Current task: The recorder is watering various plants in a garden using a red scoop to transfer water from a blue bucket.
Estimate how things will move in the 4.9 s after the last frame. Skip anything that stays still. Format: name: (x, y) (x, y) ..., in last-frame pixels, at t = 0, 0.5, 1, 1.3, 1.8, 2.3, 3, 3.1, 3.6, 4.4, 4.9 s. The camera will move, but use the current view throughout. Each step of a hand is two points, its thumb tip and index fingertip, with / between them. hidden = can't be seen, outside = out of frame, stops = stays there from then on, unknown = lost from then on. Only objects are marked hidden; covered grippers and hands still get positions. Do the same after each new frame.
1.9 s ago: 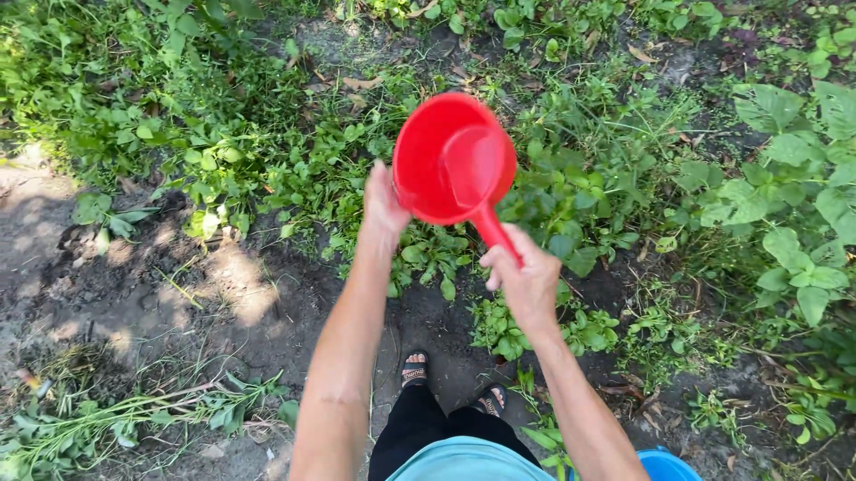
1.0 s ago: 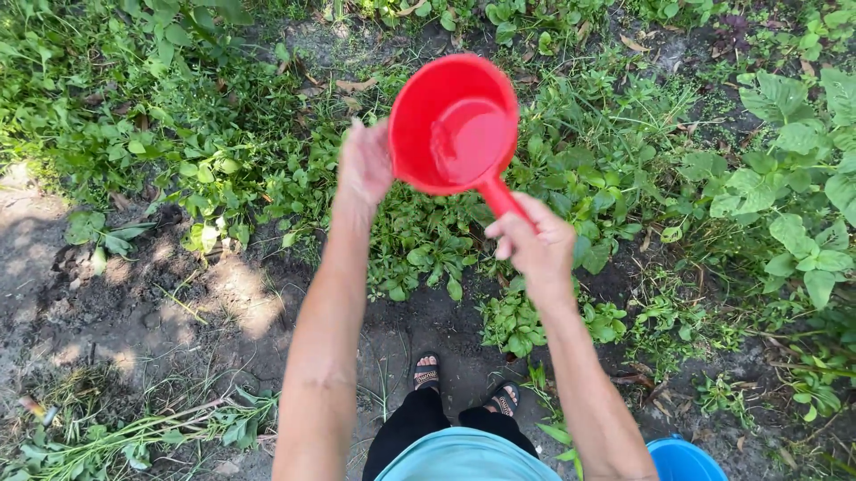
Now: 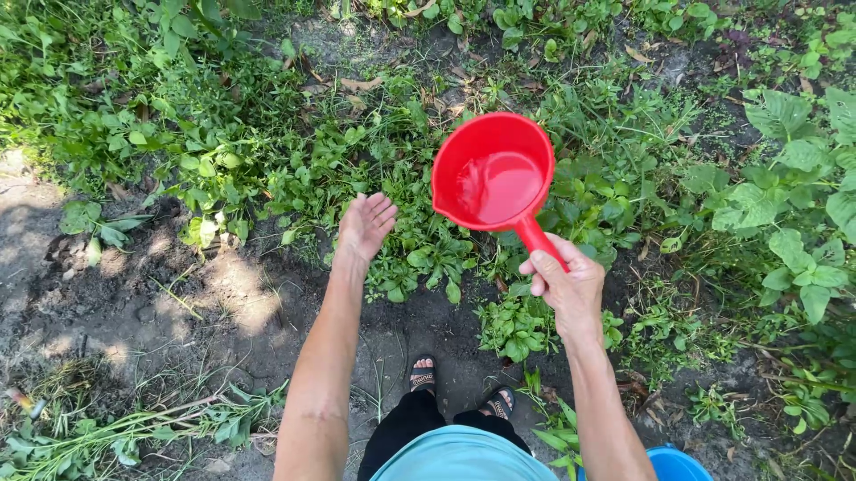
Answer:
red plastic scoop: (495, 180) (445, 172) (469, 175) (445, 174) (460, 195) (470, 219) (536, 187) (516, 194) (498, 174) (499, 199) (431, 196)
left hand: (360, 192)/(380, 192) (366, 162)/(399, 159) (409, 169)/(402, 175) (410, 179)/(405, 170) (414, 185)/(402, 178) (363, 237)/(380, 236) (337, 203)/(354, 206) (344, 228)/(362, 229) (364, 111)/(392, 111) (337, 191)/(350, 190) (364, 196)/(394, 189)
right hand: (535, 251)/(538, 233) (492, 243)/(493, 222) (512, 237)/(509, 227) (488, 243)/(484, 230) (489, 259)/(483, 255) (492, 291)/(495, 267) (546, 261)/(549, 243) (526, 269)/(531, 246) (523, 244)/(520, 227) (528, 271)/(528, 254) (465, 270)/(465, 247)

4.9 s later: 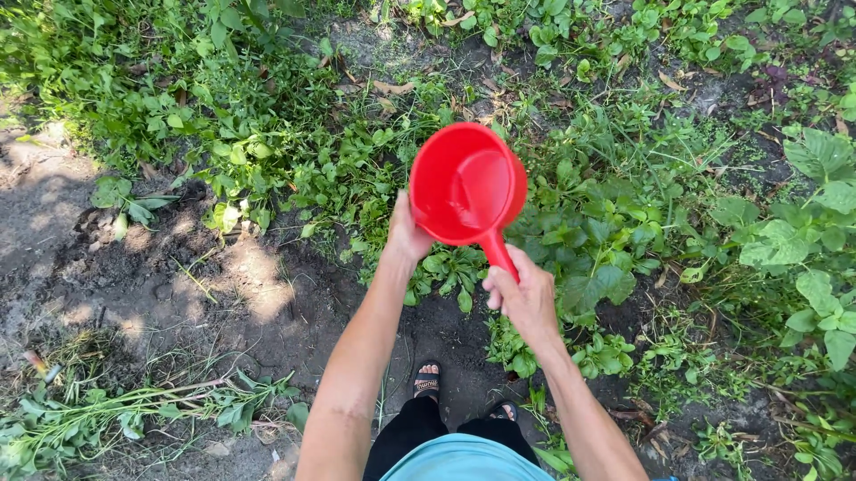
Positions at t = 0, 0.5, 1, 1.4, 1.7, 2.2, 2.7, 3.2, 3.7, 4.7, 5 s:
red plastic scoop: (469, 192) (583, 197) (567, 216) (529, 202) (481, 196) (495, 176) (374, 188) (420, 199) (529, 209) (614, 218) (527, 219)
left hand: (400, 187)/(429, 184) (419, 157)/(431, 171) (380, 184)/(395, 188) (376, 198)/(393, 200) (433, 190)/(443, 192) (372, 161)/(395, 165) (257, 212)/(280, 199) (291, 204)/(322, 195) (359, 206)/(380, 201) (399, 156)/(415, 163) (410, 210)/(432, 217)
right hand: (495, 268)/(496, 246) (594, 265)/(594, 250) (585, 285)/(587, 270) (549, 279)/(552, 258) (509, 273)/(509, 244) (520, 228)/(517, 224) (426, 222)/(415, 217) (461, 249)/(455, 244) (554, 292)/(554, 262) (625, 298)/(629, 276) (543, 303)/(546, 271)

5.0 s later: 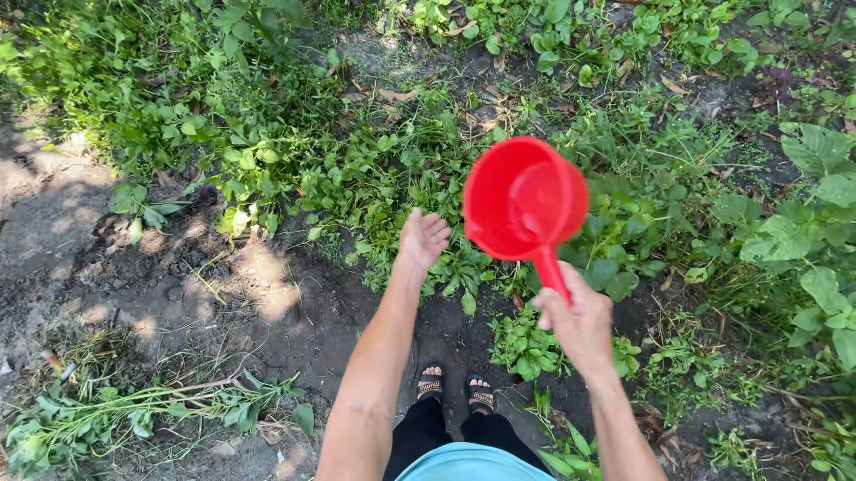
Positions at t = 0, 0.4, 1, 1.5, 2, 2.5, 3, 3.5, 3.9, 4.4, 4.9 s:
red plastic scoop: (527, 208) (562, 186) (571, 218) (535, 172) (485, 208) (614, 181) (507, 192) (597, 176) (573, 195) (541, 155) (544, 181)
left hand: (413, 206)/(436, 213) (433, 112)/(457, 115) (385, 224)/(401, 224) (413, 104)/(437, 107) (411, 207)/(434, 209) (418, 126)/(441, 138) (421, 184)/(455, 194) (410, 103)/(430, 109) (378, 214)/(389, 215) (415, 85)/(441, 97) (385, 214)/(405, 217)
right hand: (544, 291)/(547, 259) (591, 265)/(592, 241) (588, 299)/(594, 272) (560, 257)/(564, 229) (502, 287)/(511, 250) (624, 263)/(631, 239) (520, 267)/(529, 238) (611, 249)/(613, 230) (586, 276)/(595, 248) (564, 240)/(568, 214) (559, 264)/(569, 235)

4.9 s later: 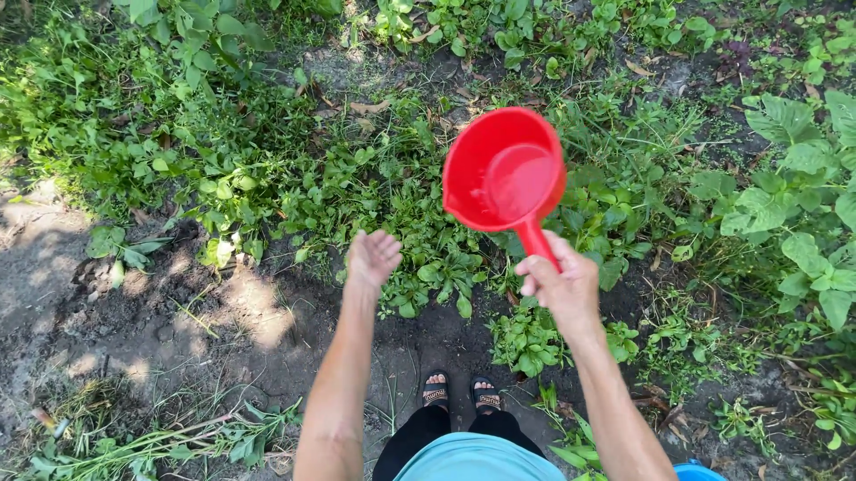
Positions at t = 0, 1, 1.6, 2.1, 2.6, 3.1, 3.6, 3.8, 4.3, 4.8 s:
red plastic scoop: (506, 179) (534, 185) (527, 164) (462, 187) (558, 147) (467, 193) (584, 163) (614, 187) (518, 153) (661, 180)
left hand: (360, 228)/(381, 229) (358, 212)/(371, 215) (354, 93)/(396, 94) (389, 180)/(422, 176) (404, 165)/(419, 178) (384, 210)/(417, 213) (352, 123)/(374, 123) (354, 207)/(363, 214) (393, 123)/(436, 123) (493, 186)/(521, 189)
right hand: (531, 258)/(537, 228) (555, 259)/(560, 233) (557, 235)/(560, 213) (492, 257)/(495, 225) (582, 236)/(587, 207) (495, 276)/(502, 237) (609, 243)/(612, 219) (626, 269)/(633, 245) (537, 229)/(542, 204) (650, 271)/(667, 239)

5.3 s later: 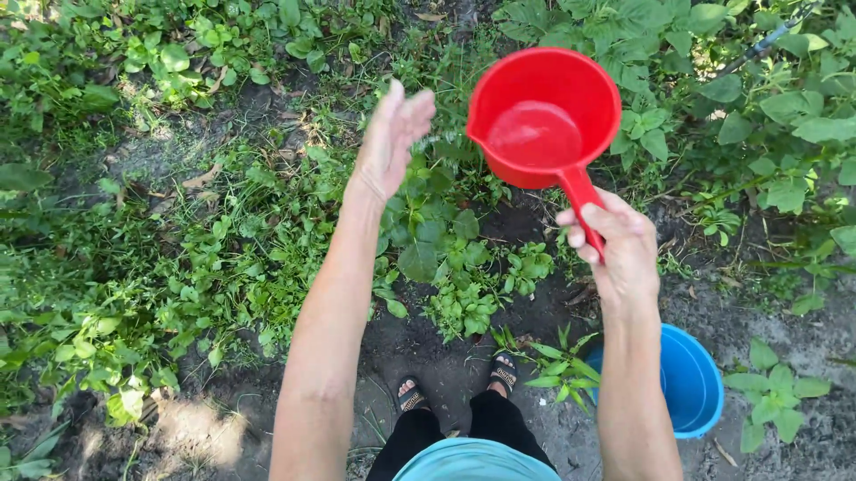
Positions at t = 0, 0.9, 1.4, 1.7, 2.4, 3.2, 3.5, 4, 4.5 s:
red plastic scoop: (546, 130) (541, 181) (599, 182) (564, 147) (629, 211) (617, 198) (683, 164) (543, 193) (597, 174)
left hand: (391, 83)/(435, 90) (447, 173)/(479, 164) (481, 209)/(506, 205) (468, 140)/(507, 132) (500, 231)/(515, 228) (537, 197)/(565, 192) (550, 138)/(574, 105) (472, 197)/(497, 191) (382, 93)/(396, 81)
right hand: (588, 207)/(582, 182) (568, 278)/(574, 239) (618, 282)/(631, 242) (580, 255)/(592, 212) (649, 300)/(653, 272) (623, 313)/(639, 269) (712, 274)/(711, 249) (565, 292)/(577, 254) (622, 262)/(623, 239)

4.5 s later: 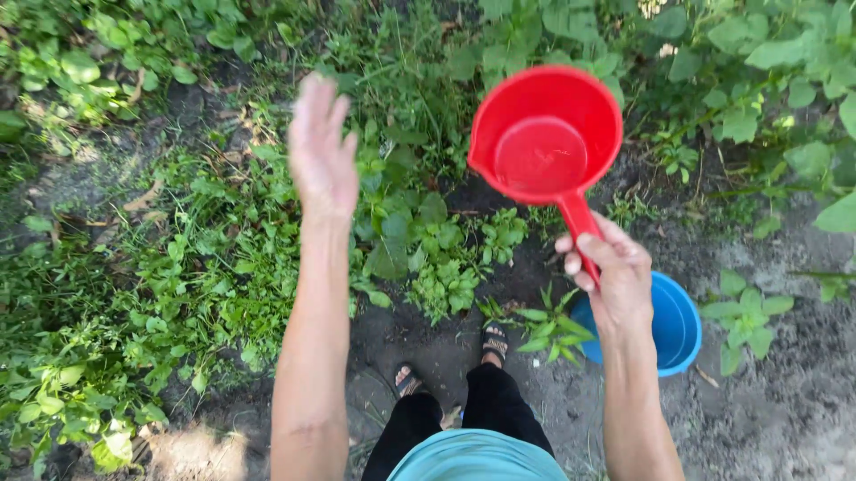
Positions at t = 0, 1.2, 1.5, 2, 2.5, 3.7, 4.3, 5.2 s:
red plastic scoop: (548, 146) (297, 180) (188, 257) (481, 71) (668, 262) (661, 321) (642, 220) (529, 155)
left hand: (298, 90)/(317, 71) (119, 289)/(141, 273) (160, 254)/(197, 235) (218, 265)/(184, 257) (384, 329)/(386, 317) (467, 300)/(465, 296) (492, 264)/(501, 260) (347, 108)/(389, 102)
right hand: (583, 235)/(583, 210) (367, 251)/(355, 209) (320, 294)/(277, 273) (511, 186)/(520, 141) (667, 296)/(665, 289) (661, 340)/(661, 338) (668, 284)/(664, 271) (593, 239)/(589, 208)

